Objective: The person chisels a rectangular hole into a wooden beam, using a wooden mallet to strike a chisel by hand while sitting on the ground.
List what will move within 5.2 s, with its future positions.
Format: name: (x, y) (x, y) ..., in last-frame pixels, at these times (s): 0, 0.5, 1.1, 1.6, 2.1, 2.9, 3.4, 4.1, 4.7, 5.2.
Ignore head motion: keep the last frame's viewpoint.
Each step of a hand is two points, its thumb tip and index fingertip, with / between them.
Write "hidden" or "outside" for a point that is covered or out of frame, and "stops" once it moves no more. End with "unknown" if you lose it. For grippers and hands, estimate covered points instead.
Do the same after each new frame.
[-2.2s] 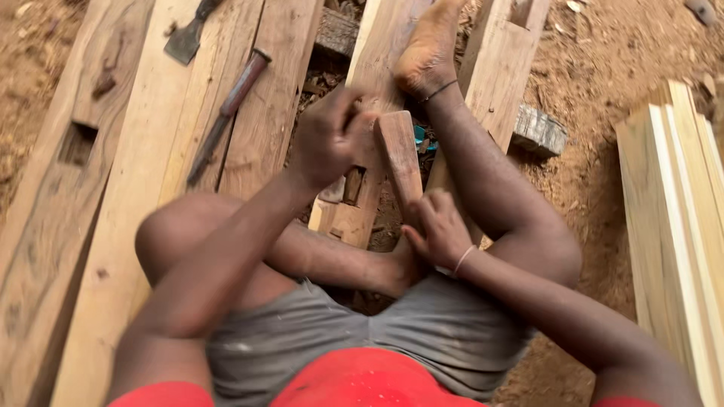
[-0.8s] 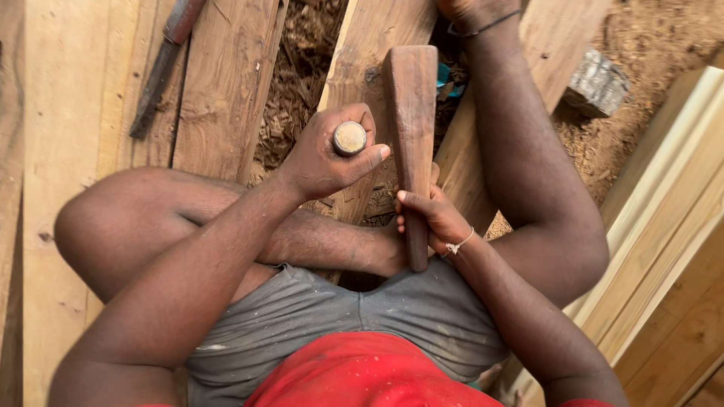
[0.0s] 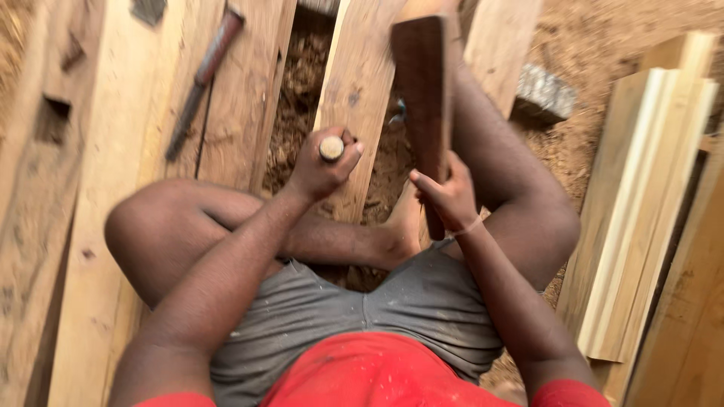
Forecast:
wooden mallet: (428, 107) (549, 69) (385, 164) (420, 165) (409, 177) (436, 186) (424, 194) (429, 165) (352, 146) (376, 121)
chisel with pale wooden handle: (331, 149) (360, 154) (354, 152) (348, 150) (331, 143) (330, 156) (329, 157) (330, 163) (314, 166) (303, 169)
left hand: (359, 146)/(347, 152) (378, 156)/(370, 165) (380, 152)/(366, 158) (363, 130)/(356, 140) (368, 150)/(353, 146) (359, 159)/(345, 159) (358, 159)/(344, 162) (358, 166)/(346, 168) (343, 164)/(344, 149) (332, 175)/(329, 163)
right hand: (413, 175)/(424, 166) (461, 164)/(476, 165) (423, 191)/(445, 186) (405, 196)/(409, 205) (394, 214)/(402, 215) (418, 235)/(417, 235) (411, 224)/(410, 230) (406, 226)/(419, 213) (436, 183)/(455, 171) (432, 192)/(468, 168)

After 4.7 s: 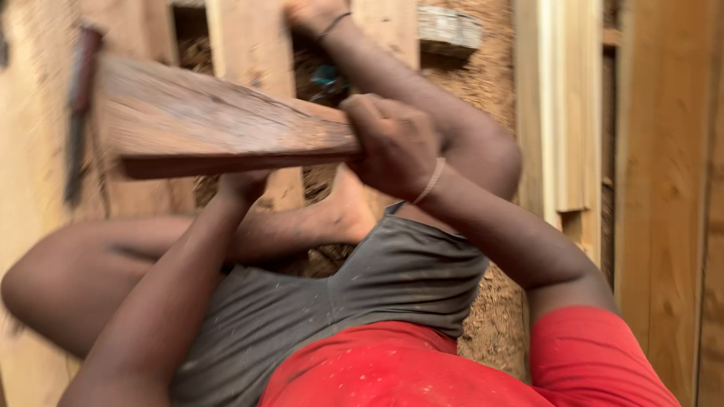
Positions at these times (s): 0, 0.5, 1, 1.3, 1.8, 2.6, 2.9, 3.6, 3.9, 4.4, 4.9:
wooden mallet: (238, 127) (233, 91) (201, 178) (212, 165) (224, 148) (323, 171) (322, 175) stops
chisel with pale wooden handle: (233, 162) (227, 168) (200, 172) (183, 175) (180, 182) (208, 143) (213, 143) (216, 144) (213, 141) (216, 144) (229, 161)
left hand: (272, 150)/(266, 135) (259, 164)/(252, 153) (298, 168)/(295, 165) (294, 171)/(291, 167) (260, 185)/(254, 180) (216, 127)/(209, 135) (231, 128)/(222, 138) (228, 119)/(222, 133) (232, 122)/(223, 134) (237, 128)/(229, 139) (251, 141)/(242, 153)
right hand: (343, 136)/(354, 118) (332, 147)/(356, 109) (208, 161)/(200, 160) (233, 140)/(240, 137) (267, 172)/(270, 129) (314, 208)/(320, 210) (316, 204)/(321, 207) stops

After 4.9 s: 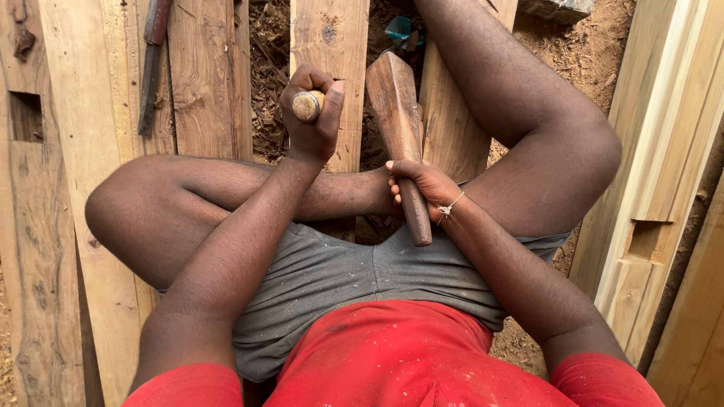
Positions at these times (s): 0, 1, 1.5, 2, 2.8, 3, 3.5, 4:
wooden mallet: (400, 136) (397, 140) (398, 141) (398, 142) (427, 102) (454, 97) (366, 47) (388, 78)
chisel with pale wooden handle: (311, 105) (314, 116) (313, 116) (313, 115) (307, 104) (307, 98) (310, 83) (298, 86)
left hand: (338, 85)/(326, 98) (342, 96)/(330, 100) (341, 97)/(330, 103) (340, 95)/(327, 101) (337, 86)/(322, 96) (334, 81)/(320, 92) (334, 73)/(319, 72) (321, 65)/(315, 67)
right hand: (392, 162)/(392, 168) (389, 166)/(389, 173) (388, 167)/(389, 173) (388, 168)/(389, 174) (401, 176)/(414, 149) (407, 148)/(435, 110) (423, 98)/(452, 76) (407, 147)/(423, 119)

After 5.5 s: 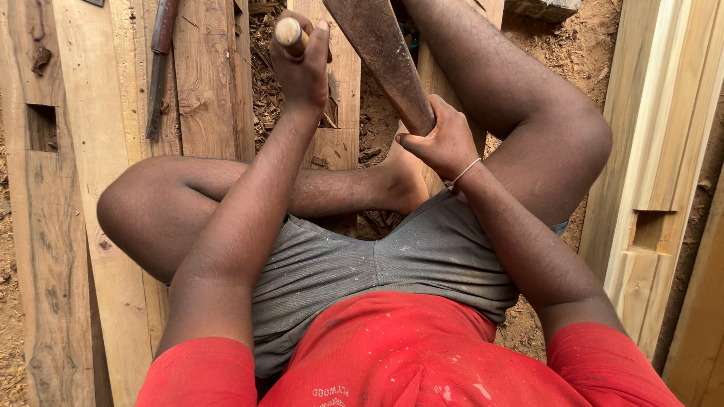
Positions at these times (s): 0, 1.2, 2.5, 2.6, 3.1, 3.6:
wooden mallet: (390, 68) (394, 68) (357, 29) (357, 54) (430, 57) (431, 56)
chisel with pale wooden handle: (303, 54) (303, 54) (319, 60) (318, 60) (310, 57) (322, 64)
left hand: (322, 30)/(313, 39) (327, 40)/(317, 52) (343, 51)/(331, 43) (339, 45)/(319, 40) (331, 41)/(322, 51) (343, 48)/(331, 57)
right hand: (400, 138)/(415, 112) (402, 139)/(418, 115) (427, 64)/(443, 31) (432, 59)/(446, 55) (421, 126)/(432, 102) (420, 123)/(426, 101)

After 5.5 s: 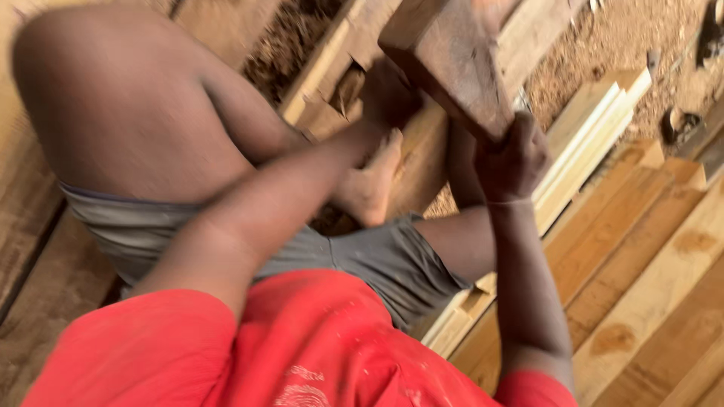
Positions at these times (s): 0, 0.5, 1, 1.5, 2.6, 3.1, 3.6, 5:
wooden mallet: (464, 79) (469, 101) (553, 165) (434, 83) (639, 174) (618, 152) (441, 71) (449, 64)
chisel with pale wooden handle: hidden (373, 38) (383, 60) (360, 56) (401, 68) (410, 76) (335, 11) (338, 16)
left hand: (423, 68)/(413, 64) (392, 33)/(383, 32) (408, 79)/(397, 71) (386, 66)/(385, 65) (416, 67)/(402, 60) (421, 77)/(404, 70) (351, 3)/(348, 8) (385, 50)/(384, 40)
right hand: (496, 122)/(509, 127) (421, 161)/(435, 155) (473, 173)/(490, 170) (466, 123)/(497, 123) (540, 152)/(565, 144) (516, 131)/(545, 131) (391, 143)/(405, 133) (428, 125)/(453, 113)

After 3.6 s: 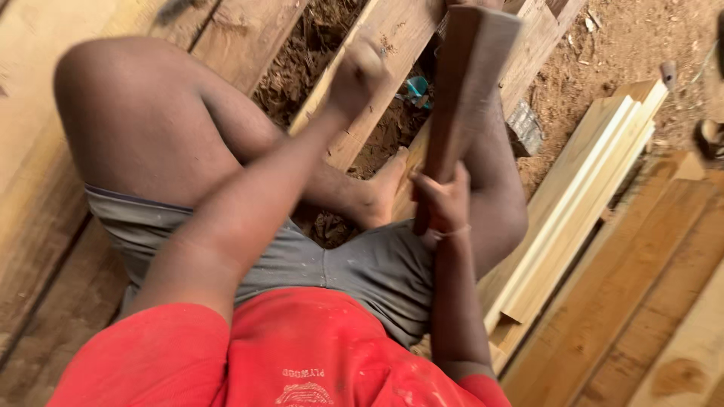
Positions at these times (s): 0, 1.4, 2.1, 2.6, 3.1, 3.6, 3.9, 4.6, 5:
wooden mallet: (458, 107) (465, 102) (631, 214) (510, 110) (478, 106) (499, 120) (496, 111) (469, 99) (660, 149)
chisel with pale wooden handle: (364, 62) (367, 66) (428, 89) (429, 89) (429, 90) (360, 63) (431, 83) (414, 101) (423, 95)
left hand: (378, 55)/(375, 59) (407, 92)/(407, 83) (442, 115)/(434, 101) (436, 109)/(433, 101) (441, 116)/(448, 89) (376, 44)/(376, 41) (436, 103)/(434, 92) (432, 120)/(430, 113) (425, 115)/(418, 108)
right hand: (415, 171)/(427, 162) (447, 155)/(470, 143) (575, 190)/(603, 180) (502, 148)/(523, 145) (460, 167)/(480, 149) (454, 173)/(466, 164) (450, 173)/(465, 164) (516, 155)/(525, 152) (503, 155)/(518, 147)

